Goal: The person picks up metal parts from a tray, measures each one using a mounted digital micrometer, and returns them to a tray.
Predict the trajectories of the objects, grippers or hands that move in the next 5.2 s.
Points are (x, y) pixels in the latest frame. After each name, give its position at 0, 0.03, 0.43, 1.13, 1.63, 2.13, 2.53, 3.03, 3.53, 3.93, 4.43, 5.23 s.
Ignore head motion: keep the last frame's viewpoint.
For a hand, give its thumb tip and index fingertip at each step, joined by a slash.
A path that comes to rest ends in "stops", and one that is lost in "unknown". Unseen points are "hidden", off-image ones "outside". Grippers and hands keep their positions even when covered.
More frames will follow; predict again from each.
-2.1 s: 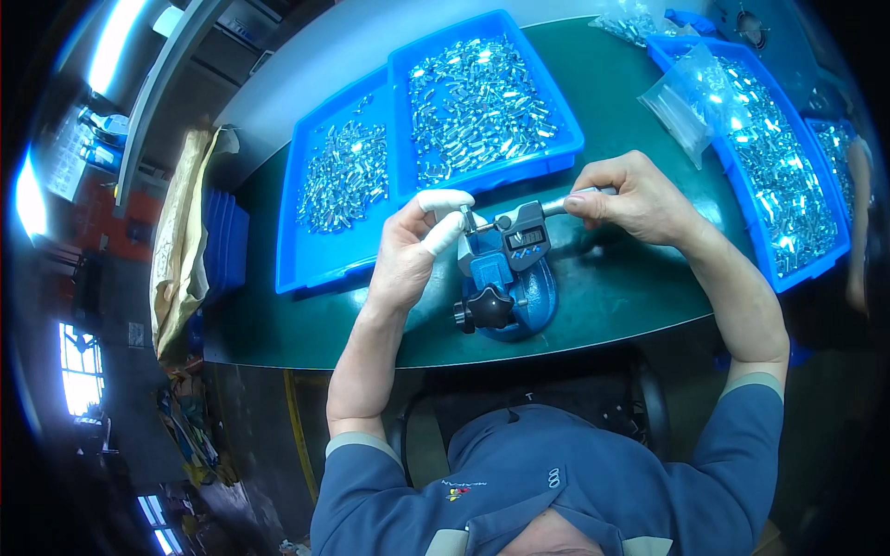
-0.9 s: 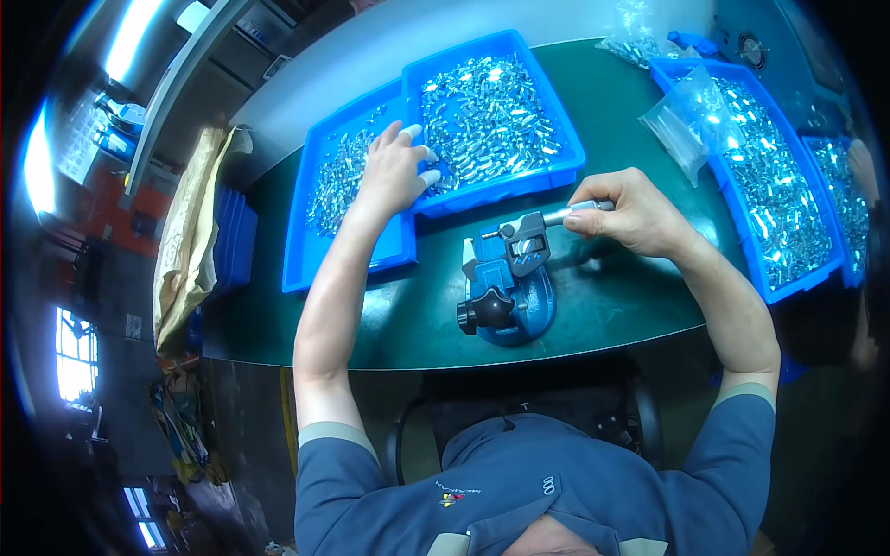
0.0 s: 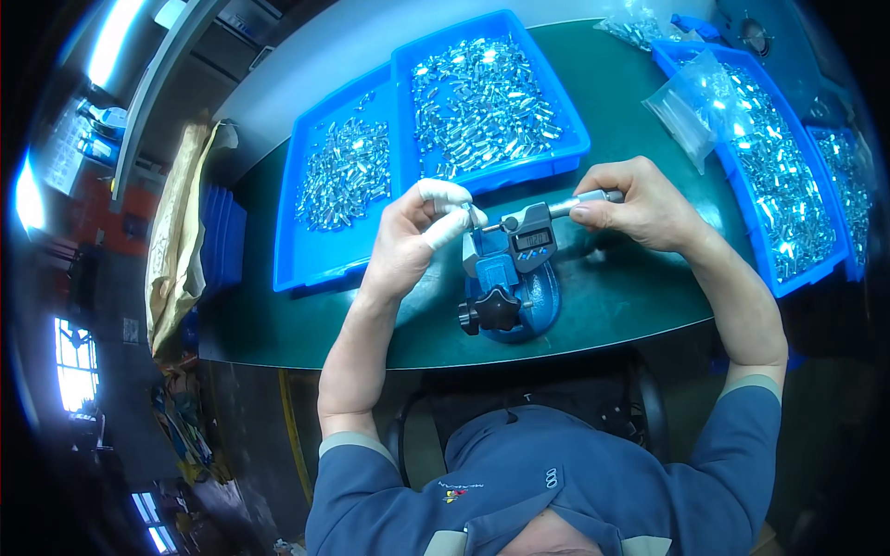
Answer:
small silver metal part: (471, 217) (472, 217) (475, 217) (475, 218) (475, 217) (471, 218) (472, 219) (472, 219) (472, 217) (473, 216) (457, 197) hidden
left hand: (464, 214)/(464, 196) (465, 213)/(465, 196) (468, 217)/(469, 198) (470, 219)/(470, 199) (467, 220)/(468, 200) (468, 220)/(465, 200) (470, 221)/(464, 201) (468, 223)/(475, 204) (469, 223)/(475, 203) (468, 213)/(479, 201) (448, 202)/(453, 187) (428, 169)/(426, 164)

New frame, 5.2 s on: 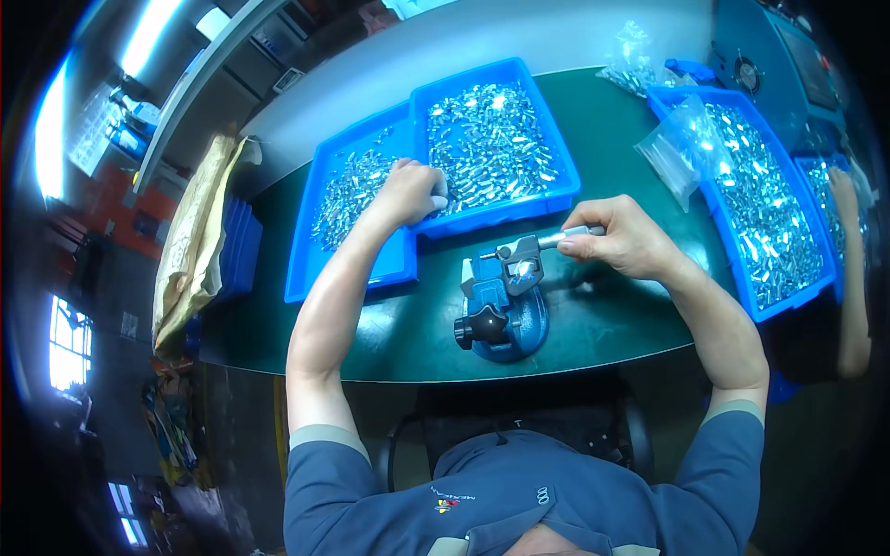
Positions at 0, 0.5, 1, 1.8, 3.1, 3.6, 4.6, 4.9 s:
small silver metal part: hidden (453, 207) (451, 212) (471, 250) (474, 250) (475, 249) hidden hidden
left hand: (437, 203)/(435, 198) (443, 214)/(446, 202) (439, 225)/(446, 208) (465, 247)/(463, 230) (469, 246)/(476, 226) (470, 245)/(478, 231) (452, 205)/(456, 191) (446, 205)/(447, 193)

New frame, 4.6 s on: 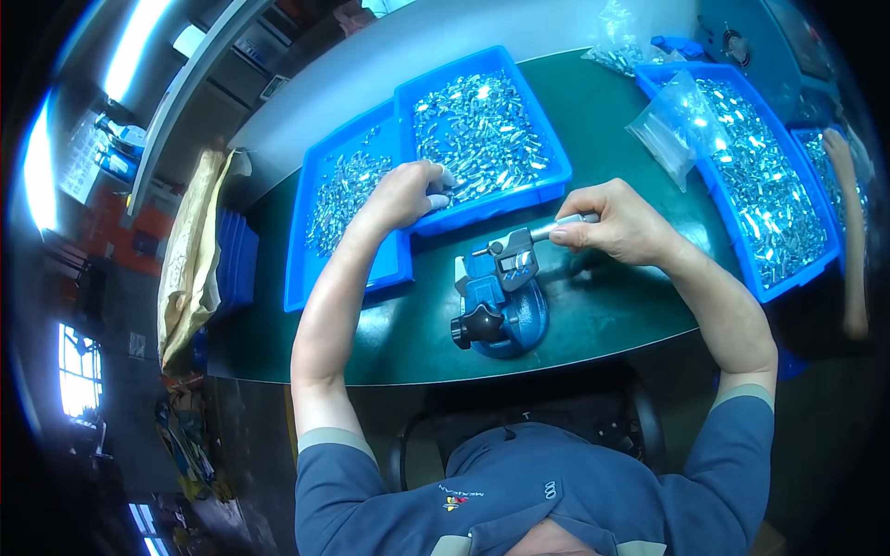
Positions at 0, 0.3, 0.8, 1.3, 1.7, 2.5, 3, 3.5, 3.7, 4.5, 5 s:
small silver metal part: hidden hidden hidden (461, 194) (463, 243) stops
left hand: (444, 200)/(448, 185) (439, 200)/(439, 188) (452, 184)/(450, 177) (452, 198)/(456, 177) (455, 239)/(463, 225) (461, 246)/(466, 228) (459, 239)/(467, 227) (453, 231)/(470, 223) (452, 232)/(469, 224) (463, 240)/(467, 230) (465, 240)/(467, 230)

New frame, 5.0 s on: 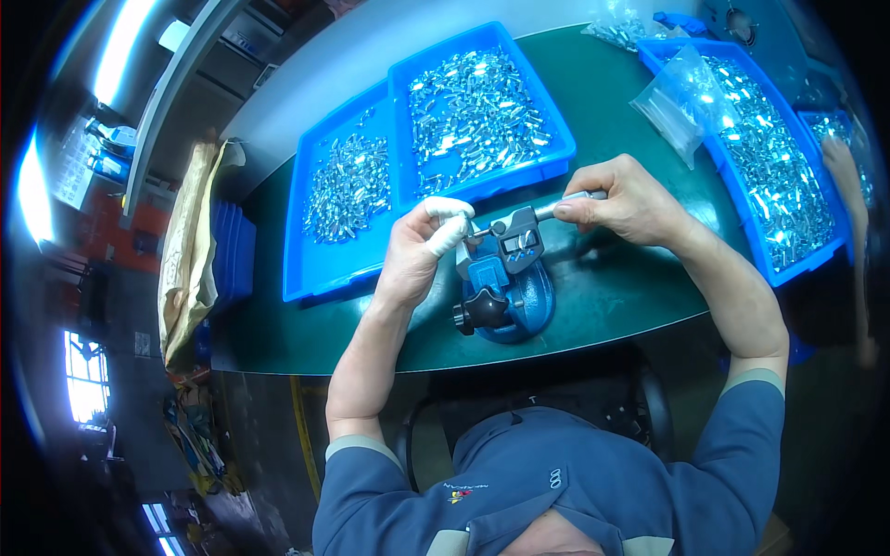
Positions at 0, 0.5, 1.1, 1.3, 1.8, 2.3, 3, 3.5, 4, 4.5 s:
small silver metal part: hidden hidden hidden hidden (435, 155) (452, 213) (465, 228) stops
left hand: (464, 222)/(466, 211) (463, 221)/(465, 210) (363, 160)/(349, 144) (427, 161)/(426, 145) (434, 165)/(428, 152) (448, 220)/(444, 197) (458, 231)/(466, 211) (457, 232)/(468, 212) (461, 229)/(468, 211) (465, 230)/(470, 211)

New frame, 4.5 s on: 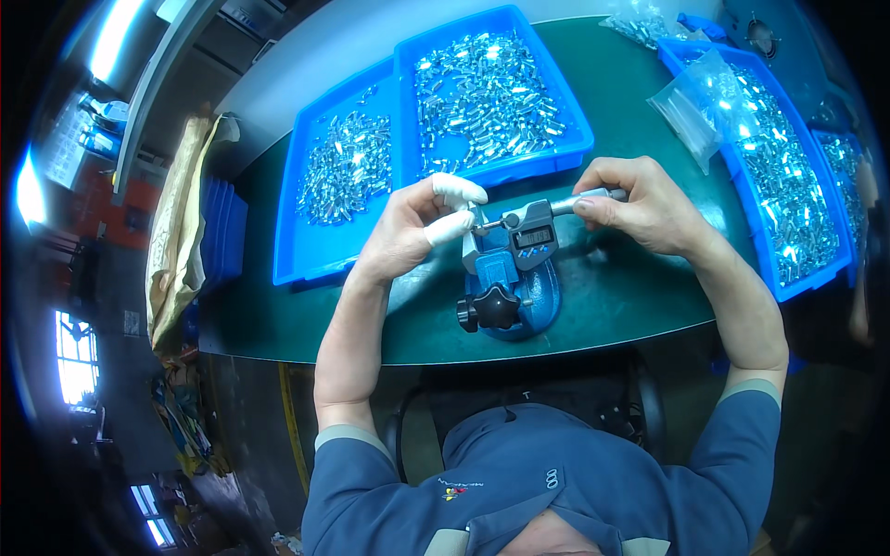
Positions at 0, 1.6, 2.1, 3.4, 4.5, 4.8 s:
left hand: (471, 219)/(477, 199) (471, 206)/(480, 189) (399, 151)/(396, 129) (465, 216)/(470, 196) (465, 209)/(475, 190) (465, 208)/(479, 190)

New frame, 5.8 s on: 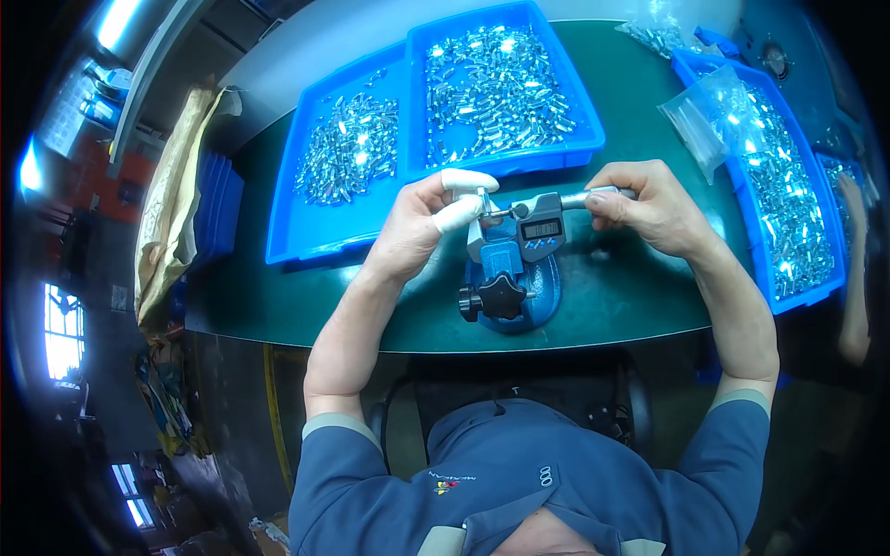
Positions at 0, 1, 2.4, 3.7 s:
left hand: (482, 202)/(490, 185) (483, 201)/(488, 185) (481, 196)/(492, 186) (446, 125)/(449, 104)

